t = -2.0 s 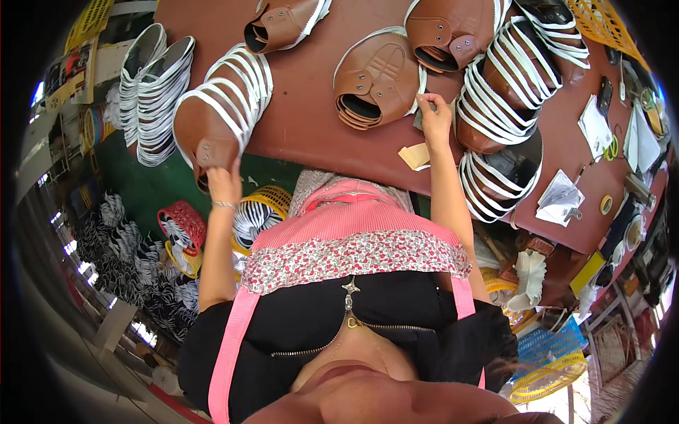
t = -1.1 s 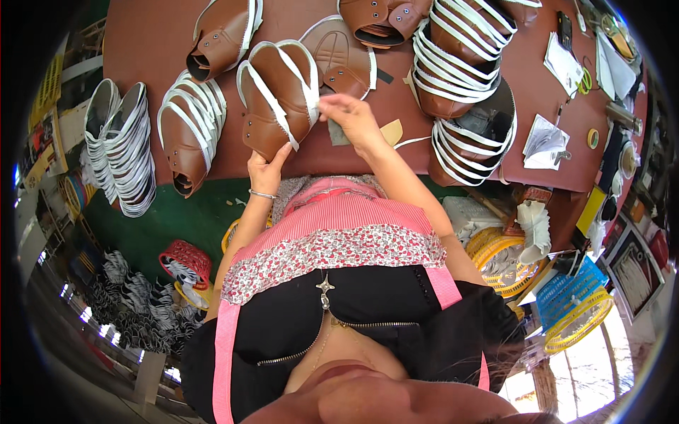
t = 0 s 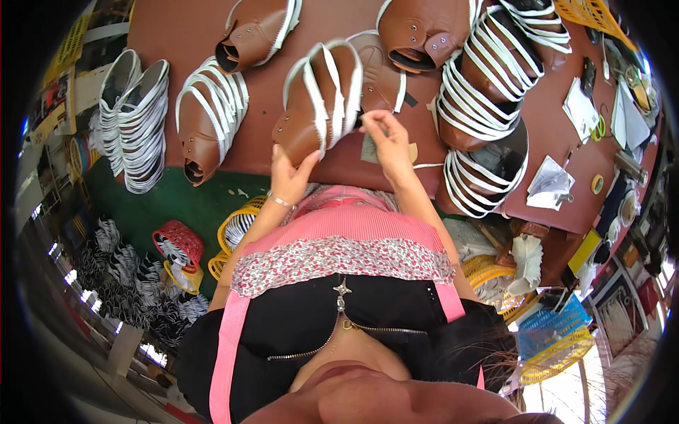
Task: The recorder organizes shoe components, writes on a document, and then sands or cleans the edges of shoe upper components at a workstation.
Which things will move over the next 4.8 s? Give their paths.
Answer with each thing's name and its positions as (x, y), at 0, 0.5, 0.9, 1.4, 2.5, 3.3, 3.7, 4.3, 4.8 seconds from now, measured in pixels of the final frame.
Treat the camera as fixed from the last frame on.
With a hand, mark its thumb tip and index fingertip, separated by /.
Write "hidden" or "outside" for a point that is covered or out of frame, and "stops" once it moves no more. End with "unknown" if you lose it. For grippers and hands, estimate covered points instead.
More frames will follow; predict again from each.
grey sanding pad: (369, 149) (385, 141) (402, 144) (375, 146) (133, 195) (295, 165) (315, 164) (478, 191) (489, 251)
stack of brown shoe uppers: (210, 119) (210, 119) (210, 119) (210, 119) (192, 163) (243, 145) stops
small bunch of brown shoe uppers: (316, 103) (251, 18) hidden hidden hidden hidden hidden hidden hidden
short stack of brown shoe uppers: (258, 32) (253, 28) (250, 25) (248, 32) (248, 32) outside outside (232, 40) (232, 40)
small stack of brown shoe uppers: (377, 74) (377, 74) (377, 74) (342, 91) hidden hidden hidden hidden hidden
stack of brown shoe uppers: (485, 172) (485, 172) (485, 172) (485, 172) (485, 172) (485, 172) (485, 172) (490, 167) (456, 200)
left hand: (312, 155)/(304, 139) (247, 58)/(224, 56) (243, 61)/(245, 44) (351, 127)/(351, 119) (180, 148)/(197, 138) (261, 39)/(252, 23) (195, 12)/outside (334, 101)/(339, 103) (415, 183)/(427, 190)
right hand: (367, 120)/(365, 117) (371, 134)/(381, 117) (397, 140)/(409, 128) (384, 127)/(384, 121) (189, 175)/(195, 167) (321, 144)/(330, 145) (323, 147)/(335, 145) (455, 183)/(457, 171) (441, 219)/(447, 209)

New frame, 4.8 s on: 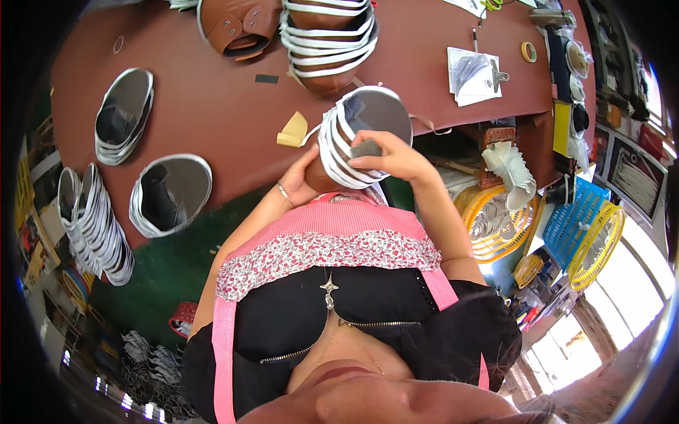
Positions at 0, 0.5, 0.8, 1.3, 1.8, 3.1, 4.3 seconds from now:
grey sanding pad: (366, 149) (309, 175) (314, 151) (288, 153) (280, 144) (296, 121) hidden
stack of brown shoe uppers: (359, 138) (244, 133) (248, 135) (240, 132) (240, 142) (242, 121) (218, 128)
left hand: (315, 147)/(339, 149) (274, 174)/(261, 170) (235, 199)/(235, 187) (244, 199)/(234, 190) (260, 208)/(241, 200) (227, 212)/(215, 203) (251, 132)/(246, 137)
right hand: (351, 163)/(355, 152) (298, 178)/(300, 172) (303, 150)/(302, 143) (278, 150)/(278, 147) (269, 147)/(269, 144) (277, 129)/(277, 125) (270, 106)/(282, 96)

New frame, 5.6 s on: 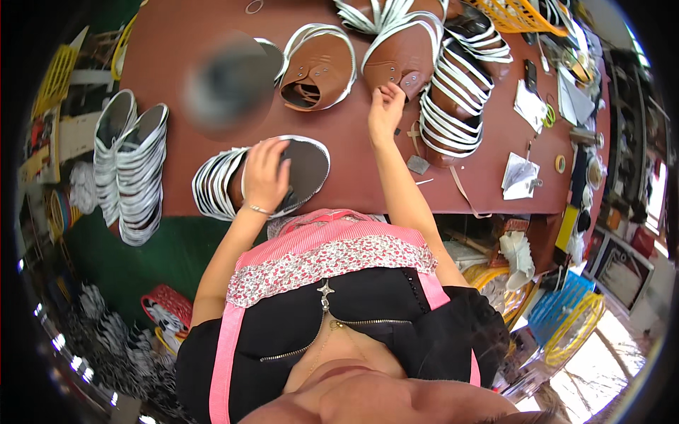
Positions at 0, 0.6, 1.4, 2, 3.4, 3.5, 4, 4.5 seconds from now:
grey sanding pad: (418, 164) (418, 164) (418, 164) (418, 164) (450, 150) (453, 135) (472, 159) (470, 161)
tall stack of brown shoe uppers: (455, 106) (450, 105) (483, 126) (484, 107) (428, 138) (431, 137) (434, 143) (434, 143)
left hand: (287, 161)/(284, 139) (398, 155)/(397, 155) (491, 164)/(464, 136) (494, 124)/(485, 114) (439, 173)/(422, 185) (440, 172)/(424, 184) (379, 202)/(379, 190) (379, 207)/(376, 197)
right hand: (377, 92)/(388, 86) (446, 76)/(477, 63) (503, 127)/(491, 114) (420, 165)/(423, 157) (445, 142)/(448, 147) (449, 132)/(452, 138) (458, 158)/(457, 155) (454, 159)/(457, 160)

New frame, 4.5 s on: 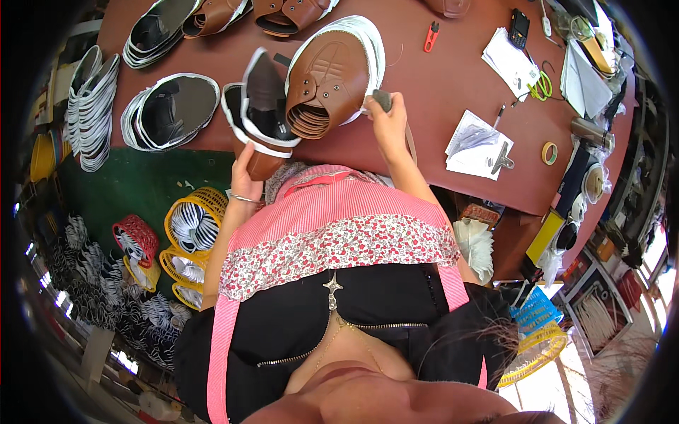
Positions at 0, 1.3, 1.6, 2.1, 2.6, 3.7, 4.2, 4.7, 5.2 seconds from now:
grey sanding pad: (381, 101) (327, 119) (387, 98) (373, 108) (369, 108) (391, 88) (388, 94) (390, 93) (412, 83)
tall stack of brown shoe uppers: (333, 77) (333, 77) (333, 77) (337, 70) (333, 78) (345, 68) stops
small bunch of brown shoe uppers: (260, 114) (275, 107) (280, 107) (268, 110) (254, 109) (270, 96) (170, 35) hidden hidden
small bunch of brown shoe uppers: hidden hidden hidden hidden hidden hidden hidden (200, 42) (317, 81)
left hand: (252, 144)/(261, 135) (288, 151)/(291, 144) (296, 147)/(296, 132) (289, 136)/(283, 129) (255, 140)/(252, 128) (274, 144)/(274, 131) (195, 75)/(182, 71) (222, 91)/(217, 76) (330, 129)/(324, 117)
right hand: (366, 99)/(375, 102) (323, 117)/(328, 115) (376, 94)/(377, 95) (361, 98)/(359, 99) (349, 104)/(351, 102) (373, 85)/(377, 87) (379, 93)/(382, 95) (380, 92)/(385, 95) (423, 38)/(440, 46)

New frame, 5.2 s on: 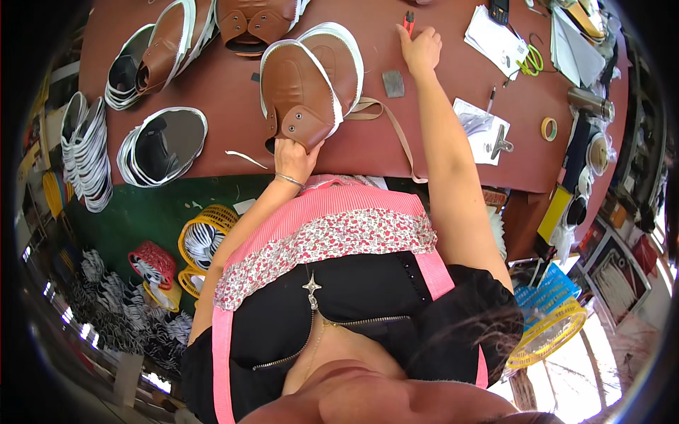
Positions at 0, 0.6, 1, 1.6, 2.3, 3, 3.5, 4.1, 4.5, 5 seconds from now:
red thread snips: (408, 24) (377, 89) (373, 82) (401, 74) (415, 80) stops
tall stack of brown shoe uppers: (329, 72) (329, 72) (329, 72) (329, 72) (329, 72) (318, 78) (320, 73) (388, 55) (261, 53) hidden
small bunch of brown shoe uppers: (297, 95) (294, 100) (295, 97) (289, 100) (236, 123) (227, 127) stops
small bunch of brown shoe uppers: hidden hidden hidden hidden hidden (262, 116) (273, 102) (237, 144) (198, 144) (148, 69)
left hand: (320, 140)/(312, 129) (319, 143)/(312, 139) (319, 139)/(310, 133) (305, 142)/(293, 132) (263, 162)/(251, 157) (291, 149)/(285, 137) (285, 153)/(278, 139) (254, 201)/(249, 191) (232, 192)/(220, 180) (169, 99)/(159, 100)
right hand: (400, 30)/(420, 35) (376, 90)/(376, 91) (369, 83)/(372, 82) (393, 76)/(400, 74) (351, 86)/(357, 84) (356, 87)/(364, 83) (353, 81)/(354, 79) (424, 64)/(425, 63) (292, 57)/(295, 58) (226, 52)/(225, 59)

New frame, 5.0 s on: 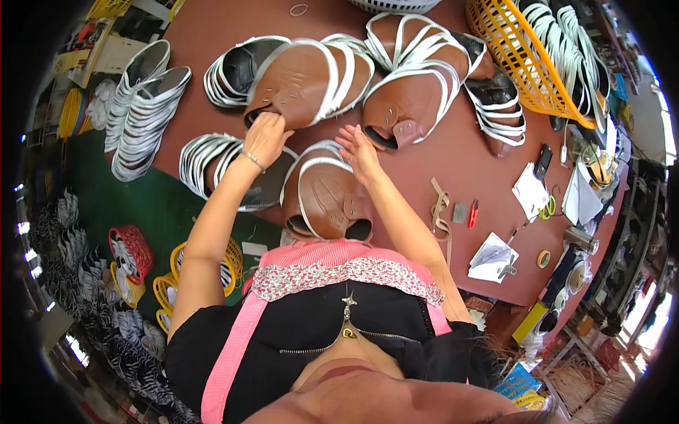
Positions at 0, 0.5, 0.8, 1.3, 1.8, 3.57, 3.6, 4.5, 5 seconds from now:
grey sanding pad: (459, 213) (459, 213) (459, 213) (459, 213) hidden (449, 190) (453, 189) (478, 193) (458, 220)
short stack of brown shoe uppers: (236, 74) (236, 74) (284, 68) (273, 90) (277, 87) stops
stack of brown shoe uppers: (337, 74) (310, 61) hidden hidden hidden hidden hidden hidden hidden
loose stack of brown shoe uppers: (408, 106) (408, 106) (408, 106) (408, 106) (417, 109) (433, 170) (433, 169) (429, 178) (437, 178)
left hand: (294, 132)/(286, 125) (267, 40)/(284, 42) (258, 51)/(254, 44) (212, 84)/(201, 77) (375, 165)/(392, 142) (424, 195)/(406, 200) (424, 193)/(406, 198) (407, 200)/(392, 201) (407, 232)/(400, 222)
right hand: (361, 125)/(348, 125) (336, 72)/(339, 58) (297, 56)/(309, 53) (251, 97)/(264, 84) (488, 90)/(471, 83) (439, 181)/(444, 185) (441, 179)/(446, 183) (474, 180)/(475, 185) (444, 209)/(445, 210)

